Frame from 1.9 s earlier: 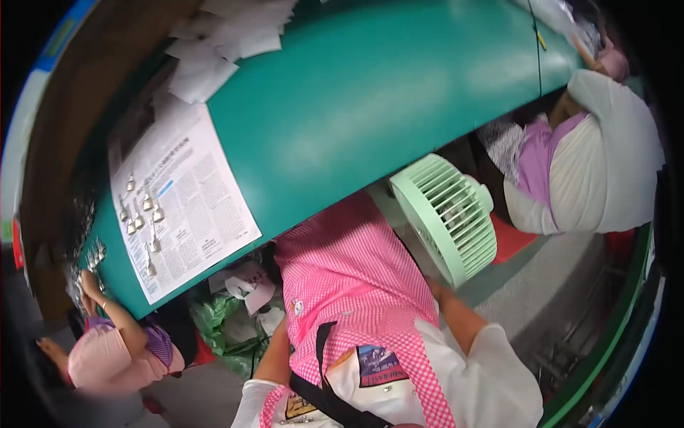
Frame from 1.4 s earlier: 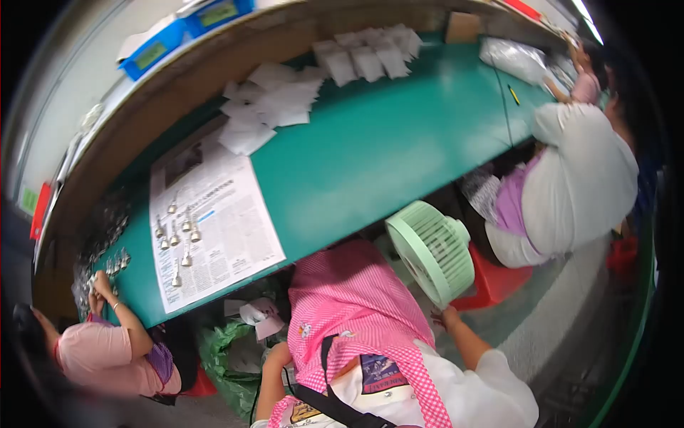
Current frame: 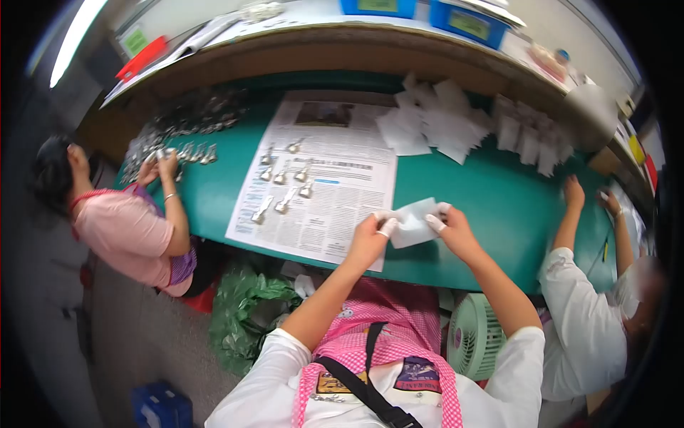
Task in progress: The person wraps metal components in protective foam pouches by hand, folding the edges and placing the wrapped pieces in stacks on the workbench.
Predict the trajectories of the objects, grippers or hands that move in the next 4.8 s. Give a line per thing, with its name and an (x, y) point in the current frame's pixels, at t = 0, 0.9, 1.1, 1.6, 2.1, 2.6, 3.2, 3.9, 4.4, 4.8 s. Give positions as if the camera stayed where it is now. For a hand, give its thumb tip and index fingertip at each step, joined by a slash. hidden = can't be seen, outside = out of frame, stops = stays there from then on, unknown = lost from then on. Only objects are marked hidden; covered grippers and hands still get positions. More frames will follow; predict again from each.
white foam pouch: (414, 223) (393, 198) (402, 200) (404, 198) (369, 202) (367, 198) (363, 205) (375, 204) (400, 197) (409, 206)
silver metal component: (307, 188) (307, 188) (307, 188) (307, 188) (307, 188) (306, 189) (355, 173) (403, 212) hidden hidden
left hand: (394, 222)/(397, 215) (385, 219)/(377, 196) (396, 224)/(396, 208) (400, 223)/(394, 207) (370, 223)/(370, 218) (364, 231)/(365, 225) (370, 224)/(368, 218) (386, 210)/(384, 201) (400, 214)/(404, 201) (403, 200)/(398, 189)
right hand: (428, 218)/(426, 215) (398, 207)/(394, 209) (406, 207)/(405, 210) (414, 208)/(412, 212) (391, 188)/(395, 183) (325, 184)/(316, 180) (370, 187)/(373, 184) (421, 221)/(424, 217) (417, 215)/(420, 213) (429, 212)/(437, 196)

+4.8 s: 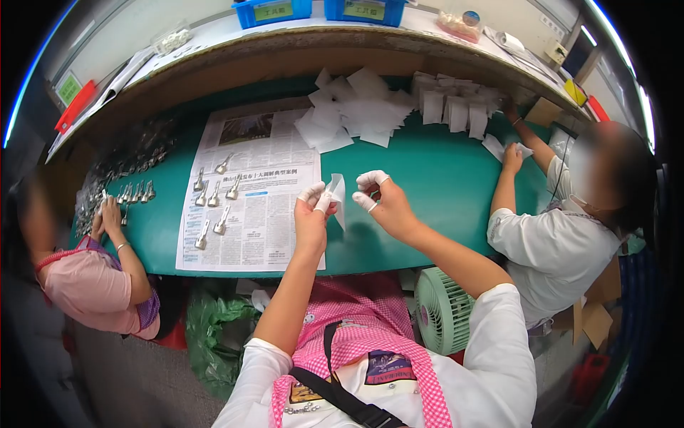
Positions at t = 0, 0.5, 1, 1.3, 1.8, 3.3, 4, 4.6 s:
white foam pouch: (337, 199) (384, 179) (455, 115) stops
white foam pouch: hidden hidden hidden hidden (385, 114) (296, 207) (328, 242) (274, 350)
left hand: (328, 195)/(322, 186) (341, 209)/(339, 192) (332, 226)/(335, 220) (332, 224)/(336, 218) (331, 226)/(335, 219) (295, 212)/(303, 203) (319, 248)/(321, 239) (272, 356)/(272, 354)
right hand: (354, 200)/(360, 183) (396, 174)/(396, 168) (440, 118)/(443, 114) (439, 118)/(446, 114) (391, 122)/(396, 116) (319, 237)/(312, 227) (353, 237)/(352, 230) outside

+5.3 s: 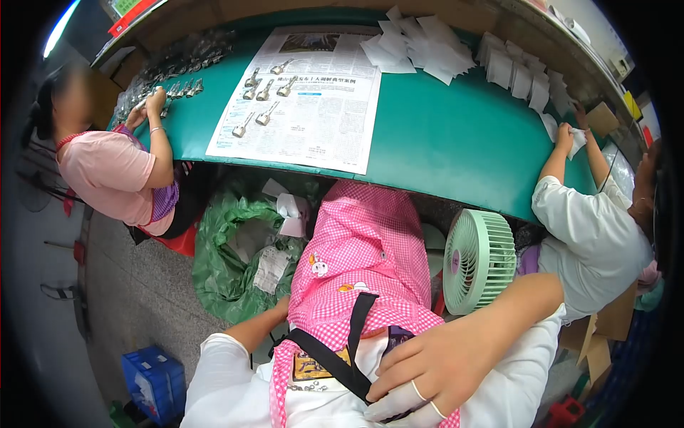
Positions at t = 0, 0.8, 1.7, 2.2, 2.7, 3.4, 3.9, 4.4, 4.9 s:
white foam pouch: hidden hidden (301, 181) (358, 125) (341, 110) (331, 112) (335, 109) (311, 108) (347, 100)
silver metal component: (265, 116) (265, 116) (265, 116) (265, 116) (265, 116) (265, 116) (265, 115) (289, 93) (366, 108)
left hand: (310, 303)/(310, 304) (303, 310)/(301, 310) (294, 183)/(297, 173) (349, 130)/(351, 122) (323, 111)/(313, 96) (335, 124)/(331, 121) (341, 132)/(337, 127) (336, 130)/(334, 126) (354, 113)/(351, 111)
right hand: (428, 417)/(405, 427) (432, 307)/(418, 280) (406, 327)/(376, 309) (390, 126)/(393, 118) (362, 112)/(363, 117) (352, 89)/(355, 86) (275, 109)/(276, 111) (311, 94)/(308, 90) (386, 113)/(387, 109)

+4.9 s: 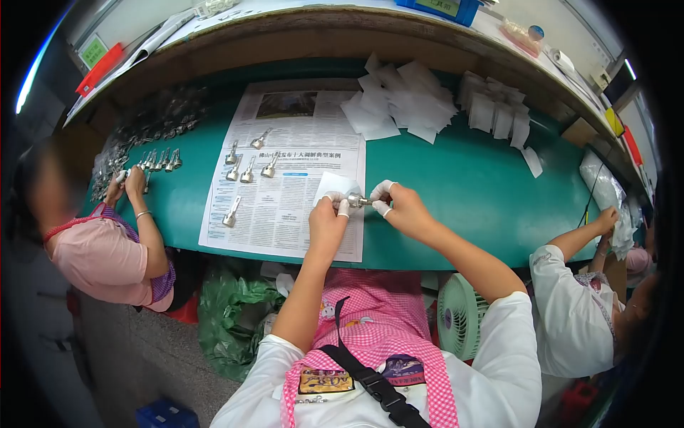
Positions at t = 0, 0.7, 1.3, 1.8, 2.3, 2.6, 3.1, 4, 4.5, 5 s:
white foam pouch: (337, 189) (376, 195) (480, 122) stops
white foam pouch: hidden hidden hidden hidden (429, 125) (383, 141) (347, 210) (314, 211) (311, 190) (314, 193)
left hand: (345, 203)/(342, 200) (375, 200)/(374, 197) (368, 219)/(368, 214) (371, 219)/(370, 214) (375, 219)/(373, 214) (364, 195)/(359, 183) (342, 197)/(341, 190) (323, 211)/(314, 203) (314, 228)/(316, 215) (327, 220)/(319, 219)
right hand: (378, 204)/(379, 199) (391, 223)/(390, 197) (488, 131)/(492, 126) (474, 119)/(479, 114) (432, 123)/(437, 120) (387, 159)/(389, 152) (359, 183)/(357, 167) (321, 199)/(323, 202) (274, 191)/(267, 184) (246, 211)/(245, 209)

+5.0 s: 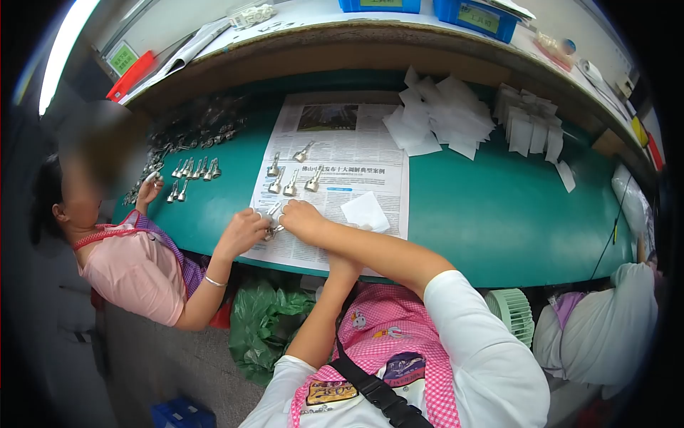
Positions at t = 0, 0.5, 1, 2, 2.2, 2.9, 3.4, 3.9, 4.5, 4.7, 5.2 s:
white foam pouch: (364, 212) (348, 215) (372, 215) (407, 221) (418, 224) (553, 146) stops
silver metal component: (273, 230) (323, 208) (399, 225) hidden hidden hidden hidden hidden hidden hidden hidden
left hand: (372, 237)/(365, 236) (359, 240)/(357, 234) (384, 230)/(381, 226) (411, 227)/(409, 224) (418, 229)/(418, 224) (409, 240)/(410, 235) (406, 243)/(408, 237) (418, 241)/(423, 233) (415, 236)/(418, 230) stops
right hand: (290, 225)/(288, 223) (350, 212)/(344, 206) (418, 234)/(418, 229) (422, 246)/(422, 221) (432, 231)/(431, 215) (547, 152)/(550, 148) (545, 151)/(557, 142) (482, 211)/(479, 200) (477, 208)/(473, 200) (469, 180)/(466, 172) (397, 143)/(394, 123)

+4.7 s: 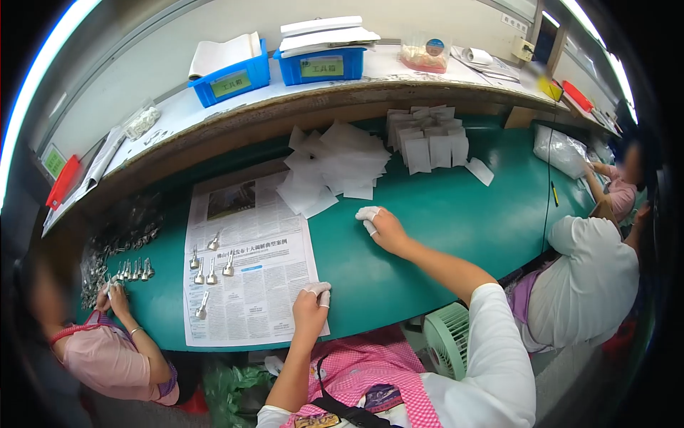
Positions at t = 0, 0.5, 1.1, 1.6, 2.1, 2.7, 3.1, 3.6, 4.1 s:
bunch of white foam pouches: (306, 193) (304, 192) (319, 169) (331, 147) (350, 147) stops
white foam pouch: hidden hidden hidden (296, 153) (296, 153) (299, 153) (285, 142) (355, 126) hidden
right hand: (366, 224)/(360, 218) (291, 211)/(283, 193) (328, 191)/(326, 185) (344, 160)/(344, 153) (367, 141)/(376, 131) (292, 157)/(293, 150) (285, 146)/(282, 141) (369, 126)/(374, 122) (352, 207)/(349, 204)

